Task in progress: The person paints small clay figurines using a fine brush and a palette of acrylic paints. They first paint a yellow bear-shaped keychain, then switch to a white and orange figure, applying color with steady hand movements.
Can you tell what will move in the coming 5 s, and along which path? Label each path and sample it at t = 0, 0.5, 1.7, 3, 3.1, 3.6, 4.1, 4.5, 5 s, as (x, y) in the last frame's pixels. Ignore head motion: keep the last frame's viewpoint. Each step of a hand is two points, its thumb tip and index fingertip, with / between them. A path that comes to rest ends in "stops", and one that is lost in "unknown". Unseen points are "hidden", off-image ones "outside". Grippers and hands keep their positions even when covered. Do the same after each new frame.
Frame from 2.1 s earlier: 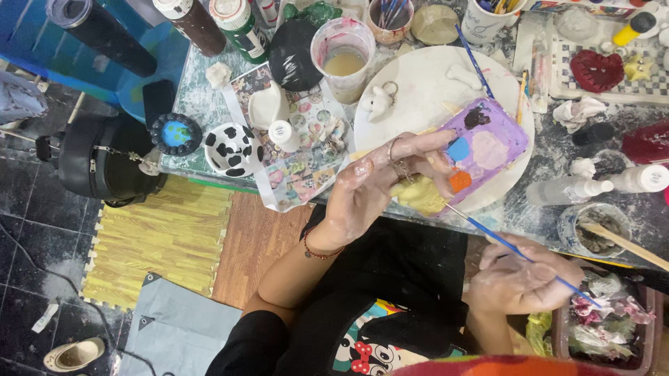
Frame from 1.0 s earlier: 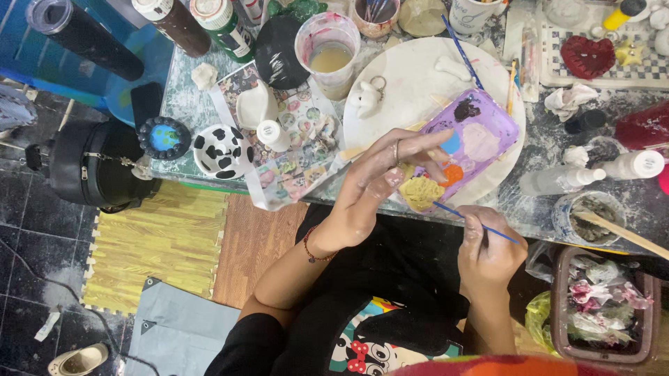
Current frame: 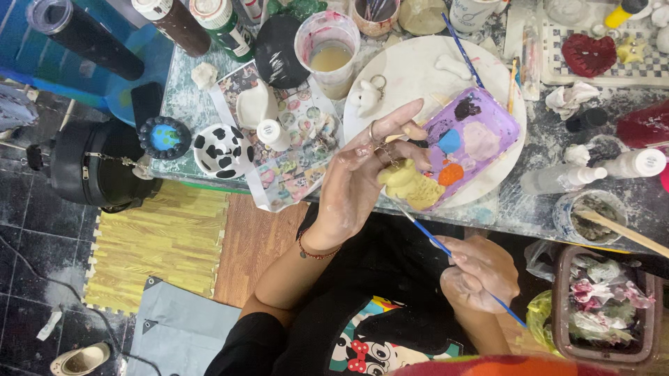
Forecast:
blue fine paintbrush: (460, 263) (457, 266) (454, 270) (454, 274) (454, 274) (460, 264) (506, 235) (519, 190) (352, 4)
yellow bear keychain: (398, 179) (399, 180) (400, 182) (400, 182) (401, 182) (403, 182) (394, 178) (335, 150) (315, 154)
left hand: (355, 143)/(414, 115) (355, 143)/(416, 114) (351, 142)/(417, 117) (367, 150)/(420, 123) (367, 149)/(418, 122) (369, 149)/(420, 122) (346, 145)/(404, 116) (305, 148)/(337, 100) (268, 148)/(283, 103)
right hand: (461, 274)/(458, 251) (456, 276)/(458, 256) (450, 272)/(447, 258) (447, 272)/(453, 258) (455, 268)/(459, 263) (462, 278)/(462, 258) (550, 238)/(526, 236) (518, 181)/(541, 187) (332, 19)/(348, 16)

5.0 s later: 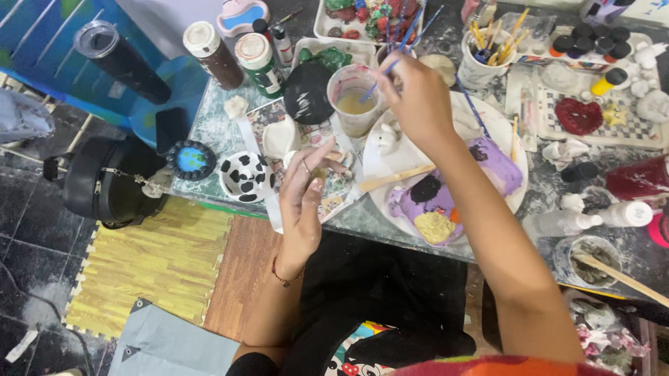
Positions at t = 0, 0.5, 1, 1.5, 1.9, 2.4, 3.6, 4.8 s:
blue fine paintbrush: (391, 65) (382, 68) (388, 65) (453, 135) (393, 209) (338, 181) (458, 259) (517, 267)
yellow bear keychain: (360, 187) (342, 189) (324, 192) (308, 190) (314, 188) (292, 190) (342, 203) (399, 216)
left hand: (319, 178)/(333, 141) (316, 181)/(341, 151) (303, 195)/(341, 157) (289, 189)/(322, 153) (295, 178)/(324, 144) (271, 184)/(305, 146) (308, 170)/(352, 147) (378, 179)/(420, 168)
right hand: (373, 74)/(386, 73) (370, 82)/(379, 76) (378, 76)/(387, 73) (459, 134)/(460, 138) (395, 218)/(401, 216) (350, 206)/(345, 196) (465, 262)/(482, 268) (539, 276)/(539, 276)

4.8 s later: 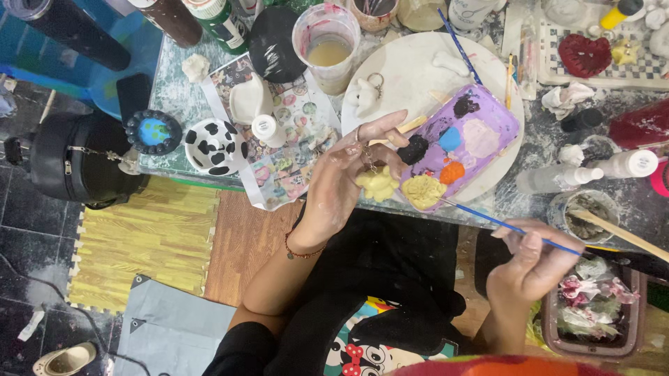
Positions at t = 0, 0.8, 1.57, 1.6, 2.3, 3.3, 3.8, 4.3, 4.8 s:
blue fine paintbrush: (512, 227) (467, 260) (493, 244) (493, 242) (488, 249) (489, 220) (528, 231) (538, 223) (522, 194)
yellow bear keychain: (377, 184) (385, 187) (389, 188) (389, 188) (393, 189) (410, 188) (407, 130) (403, 74) outside
left hand: (349, 142)/(401, 125) (360, 145)/(409, 121) (364, 144)/(412, 125) (365, 145)/(412, 124) (371, 145)/(420, 127) (401, 174)/(441, 153) (409, 174)/(443, 143) (412, 52)/(427, 50) outside
right hand: (536, 236)/(536, 235) (491, 274)/(508, 259) (503, 265)/(522, 254) (512, 267)/(527, 256) (489, 274)/(532, 246) (524, 226)/(524, 224) (557, 244)/(555, 244) (574, 237)/(567, 238) (556, 205)/(552, 202)

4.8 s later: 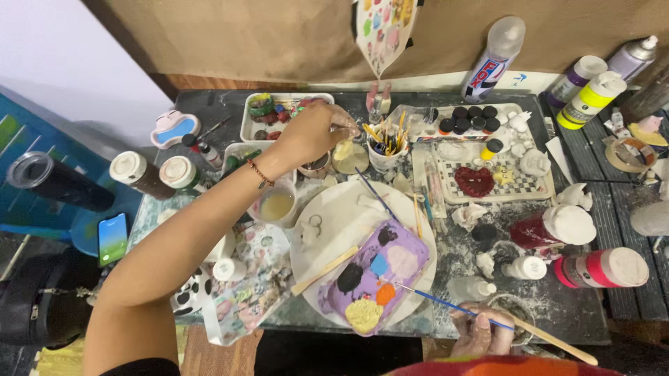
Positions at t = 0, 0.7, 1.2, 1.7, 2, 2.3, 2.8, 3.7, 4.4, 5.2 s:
blue fine paintbrush: (456, 307) (446, 289) (444, 294) (430, 181) (423, 122) (420, 130) (425, 128) (457, 99) (481, 89) (486, 109)
yellow bear keychain: (343, 149) (440, 147) (424, 159) (413, 163) (411, 154) (402, 162) (403, 163) (410, 157) (410, 156) hidden
left hand: (351, 135)/(354, 132) (439, 135)/(441, 133) (423, 139)/(427, 138) (416, 141)/(416, 139) (412, 136)/(413, 135) (404, 140)/(408, 137) (407, 142)/(408, 139) (409, 136)/(408, 134) (405, 137)/(409, 133) (442, 150)/(443, 119)
right hand: (485, 318)/(483, 314) (482, 293)/(476, 294) (473, 299)/(466, 302) (537, 193)/(545, 158) (417, 139)/(418, 124) (414, 142)/(416, 132) (410, 149)/(418, 132) (442, 118)/(456, 105) (458, 108)/(468, 89) (461, 129)/(476, 97)

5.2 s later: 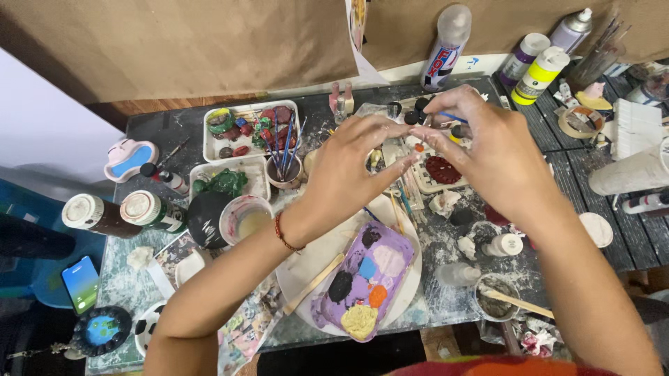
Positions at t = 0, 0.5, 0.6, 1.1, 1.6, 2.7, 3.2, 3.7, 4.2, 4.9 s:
blue fine paintbrush: (450, 116) (417, 152) (416, 158) (407, 170) (393, 191) (481, 301) (459, 312) (433, 320) (430, 305) (397, 284)
white and orange clay figurine: (415, 144) (393, 177) (390, 183) (384, 207) (386, 261) (358, 287) (342, 296) (344, 290) (331, 294) (298, 311)
left hand: (412, 161)/(408, 130) (385, 176)/(390, 160) (384, 179)/(390, 161) (376, 226)/(380, 201) (369, 269)/(384, 251) (349, 295)/(360, 281) (334, 299)/(342, 288) (336, 293)/(346, 284) (320, 303)/(331, 285) (289, 319)/(293, 307)
right hand: (427, 138)/(438, 105) (400, 167)/(411, 142) (396, 170)/(404, 152) (373, 175)/(389, 163) (364, 204)/(368, 195) (521, 301)/(504, 306) (464, 313)/(463, 313) (436, 325)/(434, 315) (420, 303)/(424, 299) (393, 277)/(401, 275)

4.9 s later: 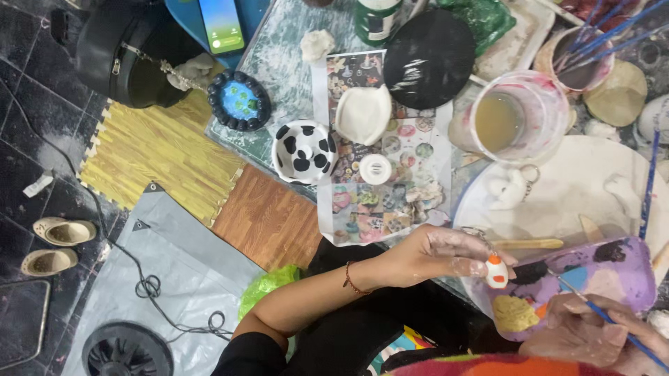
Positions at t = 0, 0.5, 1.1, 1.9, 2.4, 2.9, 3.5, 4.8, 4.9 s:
blue fine paintbrush: (604, 314) (622, 324) outside outside outside outside outside outside outside
white and orange clay figurine: (495, 272) (493, 257) (488, 292) (486, 319) (479, 319) (478, 318) (479, 317) (479, 334) (480, 345)
left hand: (474, 268)/(490, 261) (473, 260)/(487, 246) (470, 295)/(487, 277) (469, 323)/(484, 307) (462, 319)/(476, 305) (464, 321)/(479, 308) (463, 318)/(478, 306) (464, 333)/(480, 322) (466, 344)/(475, 334)
right hand: (618, 312)/(613, 307) (592, 329)/(601, 314) outside/(588, 373) outside outside outside outside outside outside

